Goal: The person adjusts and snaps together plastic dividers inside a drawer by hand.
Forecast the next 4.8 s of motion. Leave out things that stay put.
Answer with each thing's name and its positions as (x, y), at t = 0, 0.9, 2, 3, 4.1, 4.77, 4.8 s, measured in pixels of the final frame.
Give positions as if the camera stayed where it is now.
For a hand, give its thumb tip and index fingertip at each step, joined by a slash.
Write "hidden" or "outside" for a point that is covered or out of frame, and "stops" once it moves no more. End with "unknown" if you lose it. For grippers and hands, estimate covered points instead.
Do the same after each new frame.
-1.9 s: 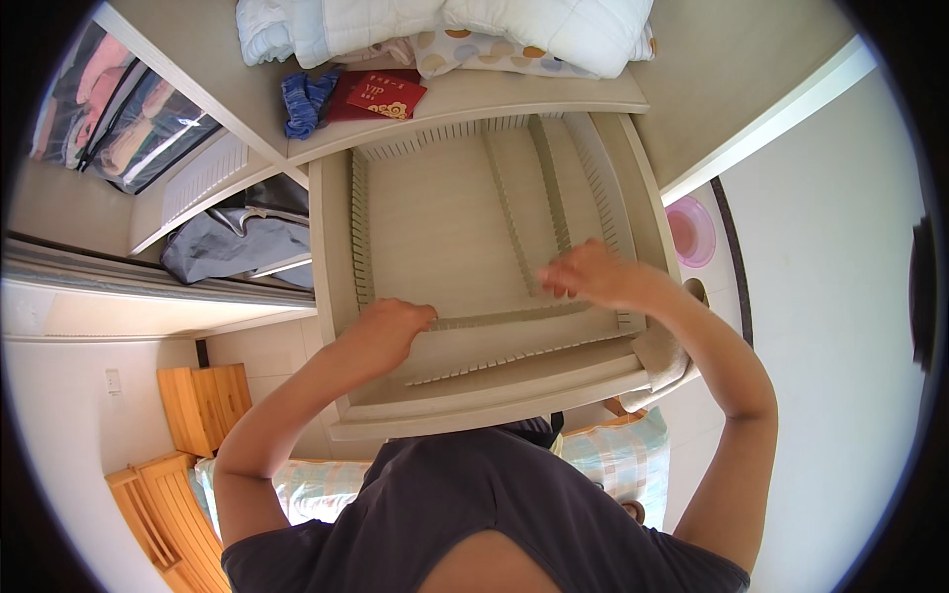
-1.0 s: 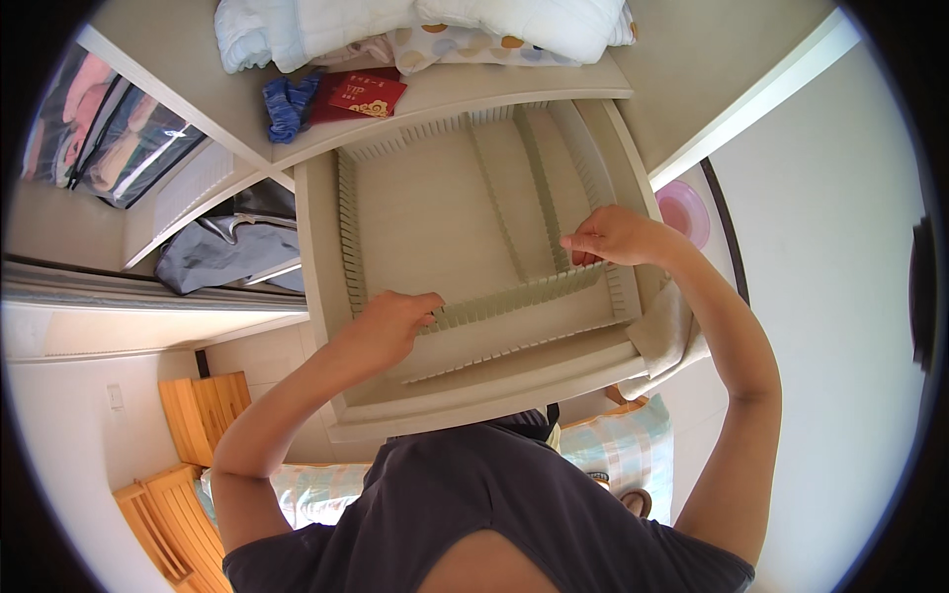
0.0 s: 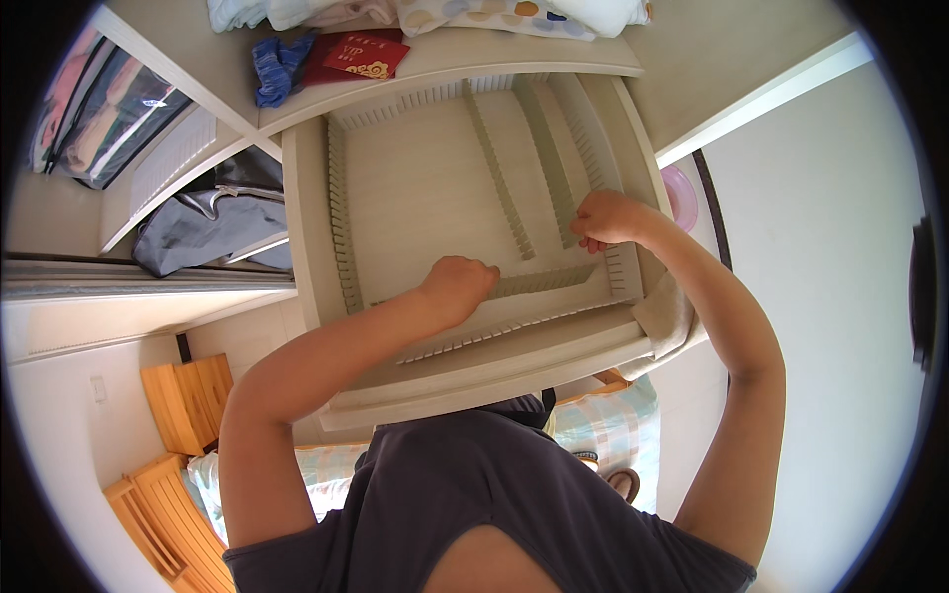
green slotted plastic divider strip: (489, 291) (470, 277) (469, 309) (473, 284) (475, 274) stops
left hand: (472, 288)/(478, 284) (440, 280)/(451, 277) (479, 294)/(483, 278) (478, 296)/(462, 302) (483, 281)/(468, 277) stops

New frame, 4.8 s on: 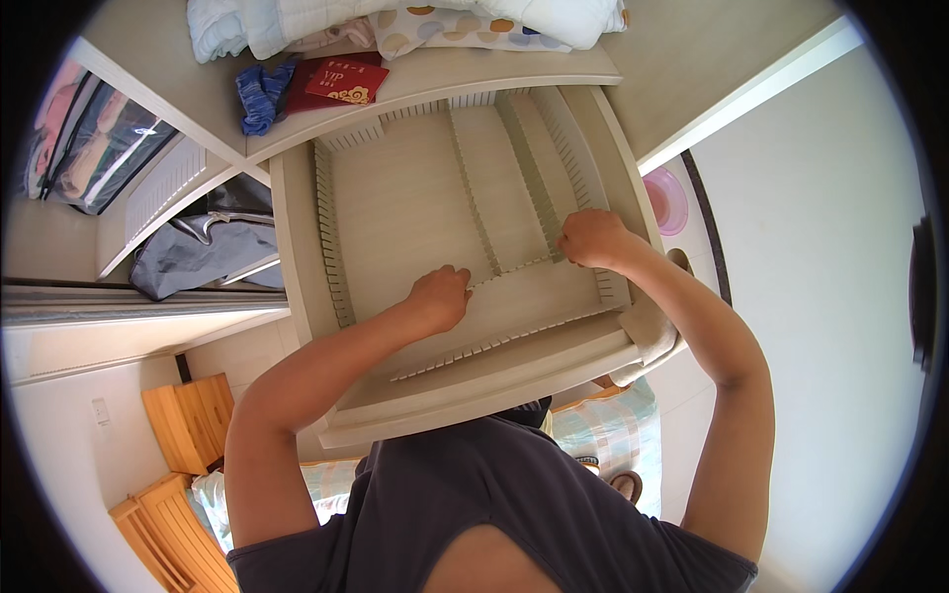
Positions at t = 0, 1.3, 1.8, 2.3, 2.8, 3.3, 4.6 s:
right hand: (570, 248)/(577, 251) (502, 243)/(515, 246) (503, 240)/(517, 246) (501, 246)/(517, 247) (488, 257)/(506, 253) (522, 218)/(544, 224) (558, 216)/(577, 229)

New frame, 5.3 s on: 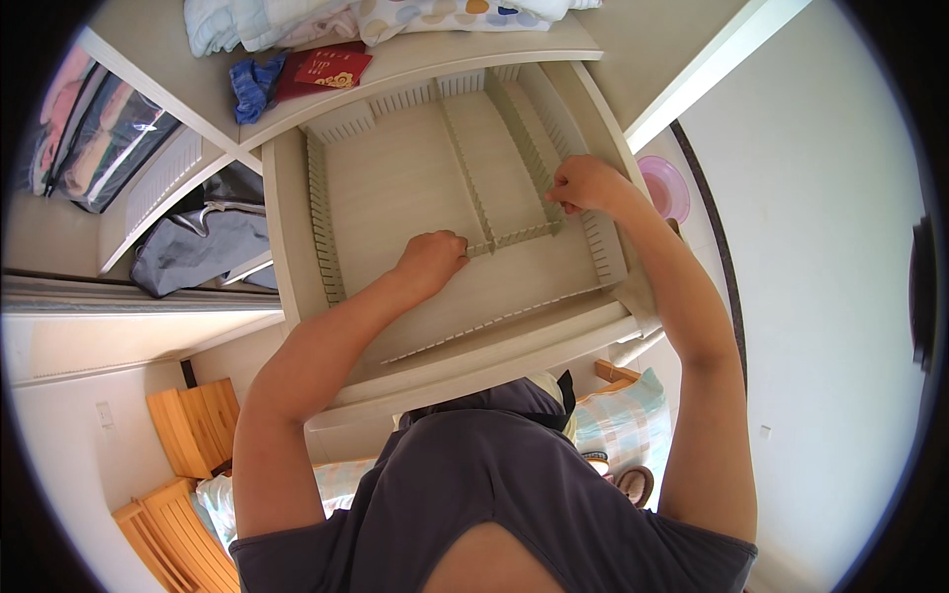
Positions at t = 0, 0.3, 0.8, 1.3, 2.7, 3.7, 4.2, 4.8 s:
left hand: (462, 264)/(455, 255) (463, 264)/(455, 254) (448, 288)/(441, 258) (374, 297)/(374, 270) (397, 283)/(381, 257) (389, 273)/(375, 256) stops

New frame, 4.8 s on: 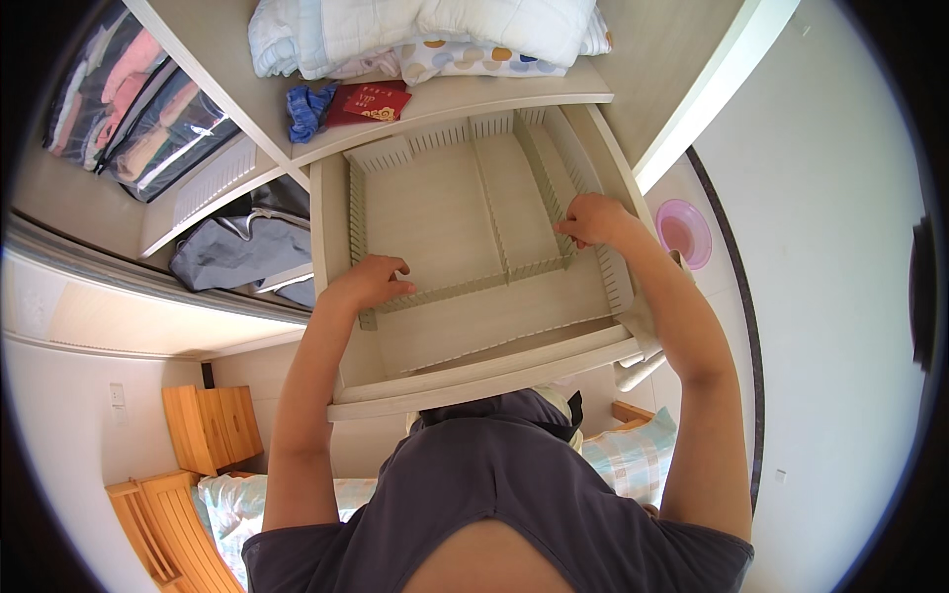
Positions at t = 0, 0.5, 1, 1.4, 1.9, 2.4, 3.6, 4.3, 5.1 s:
left hand: (412, 289)/(404, 273) (411, 289)/(404, 273) (412, 289)/(405, 273) (411, 289)/(405, 273) (521, 278)/(523, 266) (535, 264)/(529, 269) (536, 267)/(530, 269) (504, 286)/(511, 268) (493, 285)/(484, 285)
right hand: (558, 228)/(583, 246) (558, 227)/(582, 245) (558, 227)/(582, 245) (558, 227)/(582, 244) (562, 240)/(585, 252) (570, 247)/(583, 259) (573, 225)/(591, 239) (583, 235)/(595, 245) (494, 266)/(518, 270)

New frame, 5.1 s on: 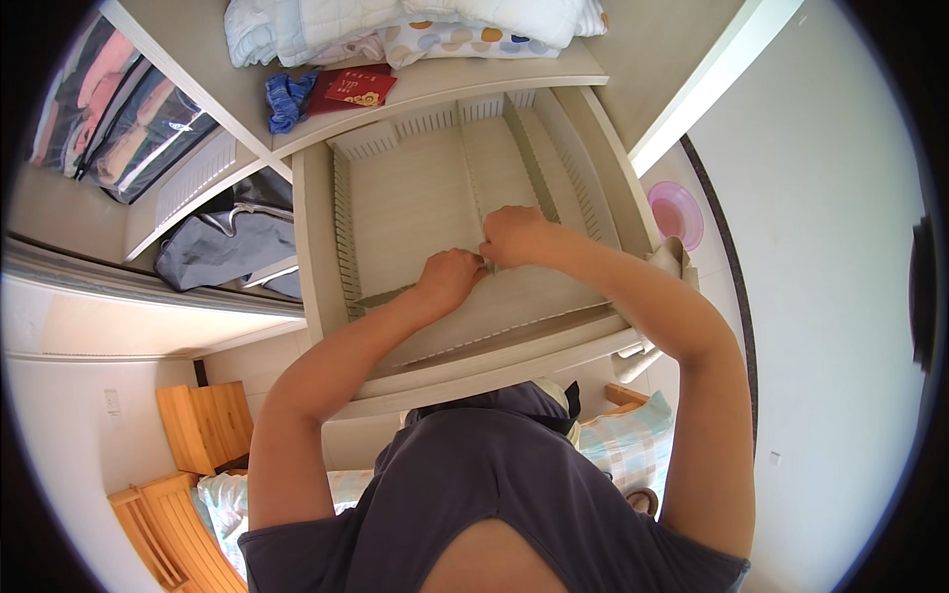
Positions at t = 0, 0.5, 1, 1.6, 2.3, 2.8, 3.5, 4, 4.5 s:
green slotted plastic divider strip: (458, 277) (460, 279) (464, 290) (471, 307) (481, 268) (484, 262) stops
left hand: (484, 274)/(475, 273) (486, 276)/(475, 273) (484, 294)/(476, 293) (487, 304)/(478, 287) (510, 281)/(493, 266) (504, 269)/(497, 271) (497, 266)/(499, 260) stops
right hand: (485, 254)/(510, 258) (490, 259)/(507, 266) (487, 237)/(505, 253) (500, 243)/(517, 264) (539, 210)/(552, 225) (545, 194)/(557, 220) (548, 196)/(559, 222) (548, 220)/(563, 229) (596, 237)/(562, 235)

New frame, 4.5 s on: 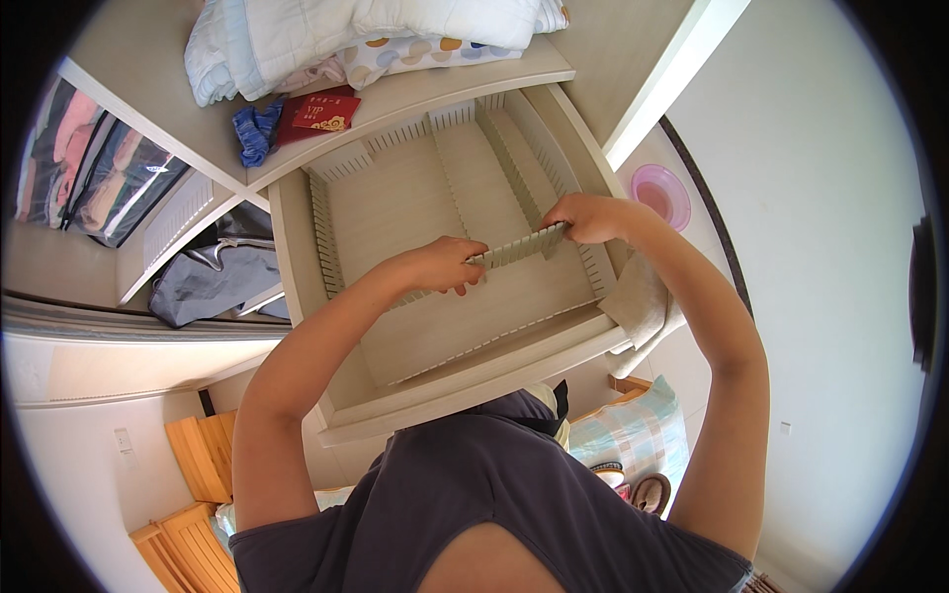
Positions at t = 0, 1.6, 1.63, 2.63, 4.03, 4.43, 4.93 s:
left hand: (484, 273)/(487, 262) (477, 276)/(478, 271) (477, 276)/(478, 271) (477, 282)/(490, 267) (469, 283)/(482, 274) stops
right hand: (578, 234)/(544, 235) (567, 239)/(544, 235) (568, 240)/(545, 235) (565, 251)/(545, 246) (568, 245)/(563, 249) (561, 247)/(560, 249) (507, 271)/(507, 264)

